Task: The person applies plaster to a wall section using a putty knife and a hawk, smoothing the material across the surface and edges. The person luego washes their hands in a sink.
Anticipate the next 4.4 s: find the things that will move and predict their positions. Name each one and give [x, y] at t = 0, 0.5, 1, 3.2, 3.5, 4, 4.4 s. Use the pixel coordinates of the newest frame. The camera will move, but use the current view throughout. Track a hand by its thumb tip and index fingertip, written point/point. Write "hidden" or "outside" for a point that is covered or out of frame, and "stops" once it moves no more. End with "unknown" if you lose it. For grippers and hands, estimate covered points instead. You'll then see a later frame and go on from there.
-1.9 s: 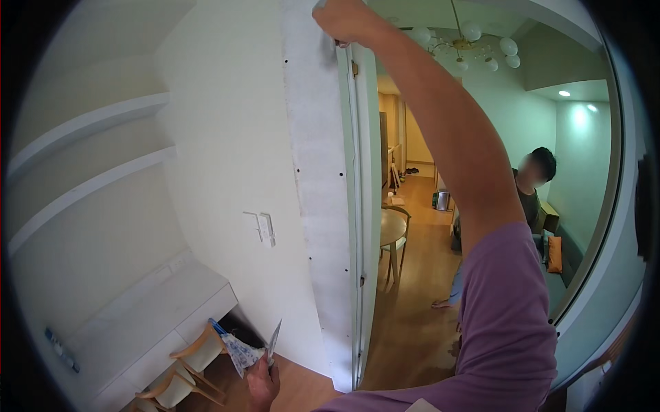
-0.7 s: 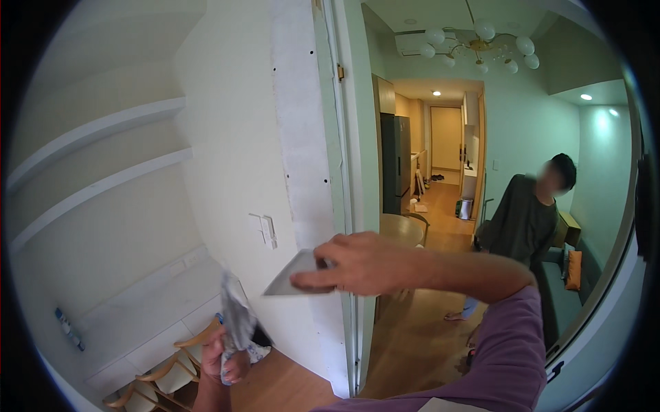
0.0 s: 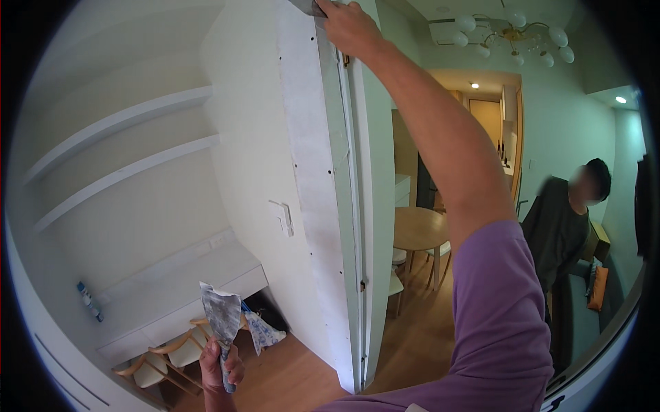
putty knife with handle: [222, 321] [224, 325] [228, 330] [338, 380] [345, 371] [271, 358] [252, 346]
flat metal plastering plate: [307, 7] [304, 52] [315, 111] [378, 351] [385, 350] [360, 371] [352, 359]
left hand: [208, 343]/[223, 337] [211, 345]/[227, 340] [215, 351]/[230, 345] [313, 388]/[328, 395] [320, 379]/[336, 384] [259, 371]/[272, 365] [239, 356]/[252, 355]
right hand: [331, 21]/[322, 4] [338, 77]/[327, 50] [347, 133]/[334, 101] [385, 354]/[379, 336] [406, 356]/[388, 343] [364, 370]/[360, 371] [353, 353]/[352, 357]

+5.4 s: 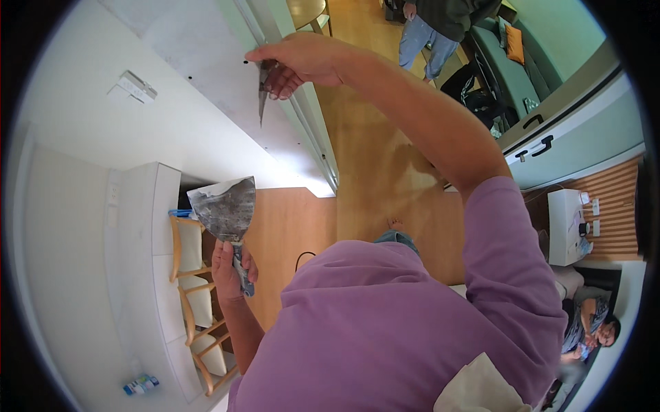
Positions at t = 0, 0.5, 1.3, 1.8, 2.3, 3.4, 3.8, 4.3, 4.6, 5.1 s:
putty knife with handle: [227, 216] [224, 212] [220, 206] [209, 216] [224, 219] [234, 89] outside hidden hidden [205, 75]
flat metal plastering plate: [265, 88] outside hidden hidden hidden [398, 57] [397, 60] [387, 60] [383, 61] [364, 84]
left hand: [224, 242]/[235, 229] [222, 239]/[233, 236] [223, 232]/[231, 231] [214, 239]/[222, 239] [236, 247]/[244, 241] [263, 122]/[235, 101] [199, 28]/[160, 9] unknown
right hand: [248, 59]/[263, 77] outside unknown

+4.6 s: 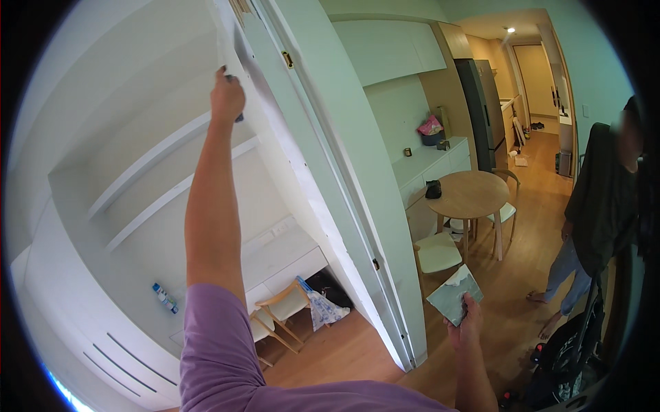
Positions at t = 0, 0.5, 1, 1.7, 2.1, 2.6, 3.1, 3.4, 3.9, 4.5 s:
putty knife with handle: [224, 57] [308, 248] [316, 301] [311, 314] [309, 321] [306, 341] [304, 355] [293, 348] [303, 348] [303, 347]
flat metal plastering plate: [455, 295] [365, 301] [338, 311] [335, 348] [383, 353] [356, 355] [386, 315] [388, 308] [378, 315] [384, 298]
left hand: [241, 78]/[234, 68] [313, 256]/[329, 272] [310, 301]/[321, 319] [296, 358]/[301, 373] [315, 344]/[314, 346] [319, 363]/[322, 347] [290, 362]/[293, 354] [279, 355]/[283, 346] [287, 353]/[292, 346] [288, 351]/[292, 344]
right hand: [473, 294]/[466, 292] [390, 283]/[369, 284] [359, 294]/[342, 298] [355, 368]/[329, 362] [390, 358]/[387, 353] [371, 351]/[361, 347] [383, 326]/[391, 313] [382, 323]/[394, 309] [375, 327]/[385, 311] [373, 311]/[388, 297]

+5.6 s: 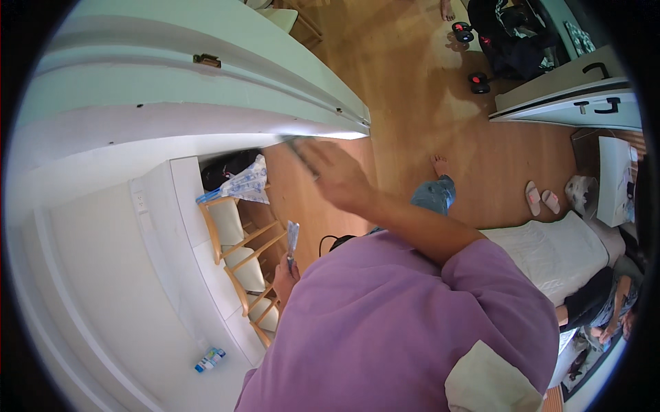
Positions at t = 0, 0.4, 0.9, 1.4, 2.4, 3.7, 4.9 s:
putty knife with handle: [293, 241] [300, 242] [303, 241] [304, 221] [301, 196] [274, 211] [253, 284]
flat metal plastering plate: [299, 152] [338, 134] [315, 127] [232, 119] hidden hidden [346, 131]
left hand: [297, 266]/[288, 256] [303, 265]/[294, 256] [306, 264]/[298, 255] [308, 244]/[301, 235] [306, 217]/[297, 210] [288, 236]/[300, 231] [264, 316]/[275, 294]
right hand: [312, 164]/[306, 139] [333, 125]/[333, 130] [305, 118]/[311, 124] [203, 98]/[232, 105] unknown

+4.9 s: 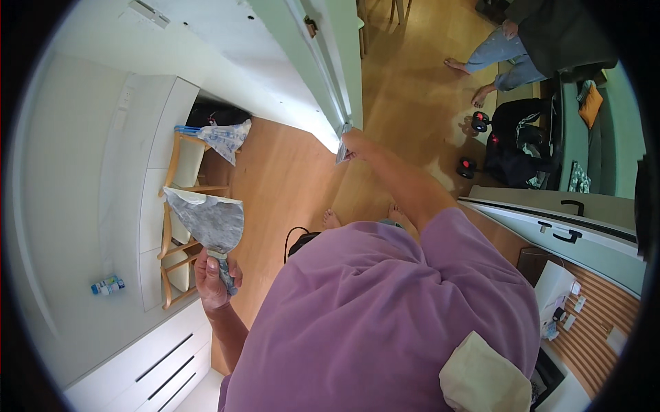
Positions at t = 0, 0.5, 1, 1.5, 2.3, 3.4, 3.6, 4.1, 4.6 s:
putty knife with handle: [211, 227] [211, 213] [222, 196] [220, 187] [234, 171] [209, 175] [216, 185] [396, 164] [328, 171]
flat metal plastering plate: [343, 144] [328, 121] [307, 89] [265, 5] hidden hidden hidden [594, 82] [533, 124]
left hand: [209, 261]/[224, 245] [204, 242]/[220, 234] [212, 223]/[225, 217] [211, 215]/[224, 211] [222, 201]/[232, 195] [227, 216]/[237, 214] [220, 220]/[236, 212] [390, 226]/[405, 202] [344, 192]/[327, 181]
right hand: [341, 136]/[338, 143] [323, 112]/[326, 120] [303, 57]/[311, 71] outside unknown

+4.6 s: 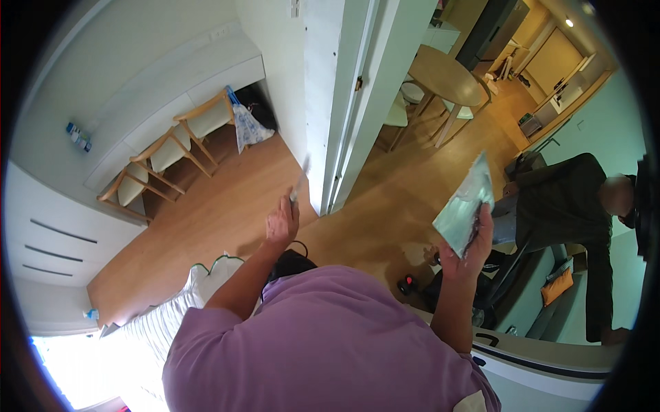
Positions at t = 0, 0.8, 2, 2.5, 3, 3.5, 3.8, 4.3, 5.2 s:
putty knife with handle: [300, 181] [335, 59] outside [269, 109] [248, 181] [230, 123] [229, 118] [233, 115] [227, 117]
flat metal plastering plate: [464, 206] [442, 231] [428, 166] [329, 114] [278, 135] [211, 110] [268, 117] [263, 109] [226, 123]
left hand: [299, 204]/[294, 187] [328, 97]/[315, 73] [237, 4]/[252, 56] [291, 130]/[294, 176] [244, 167]/[251, 207] [212, 127]/[209, 153] [215, 112]/[211, 136] [228, 100]/[215, 112] [220, 116]/[229, 112]
right hand: [483, 207]/[470, 193] [461, 234]/[452, 229] [450, 174]/[431, 155] [374, 99]/[337, 99] [296, 123]/[282, 122] [223, 123]/[201, 112] [273, 129]/[268, 116] [259, 107]/[271, 110] [229, 127]/[231, 127]

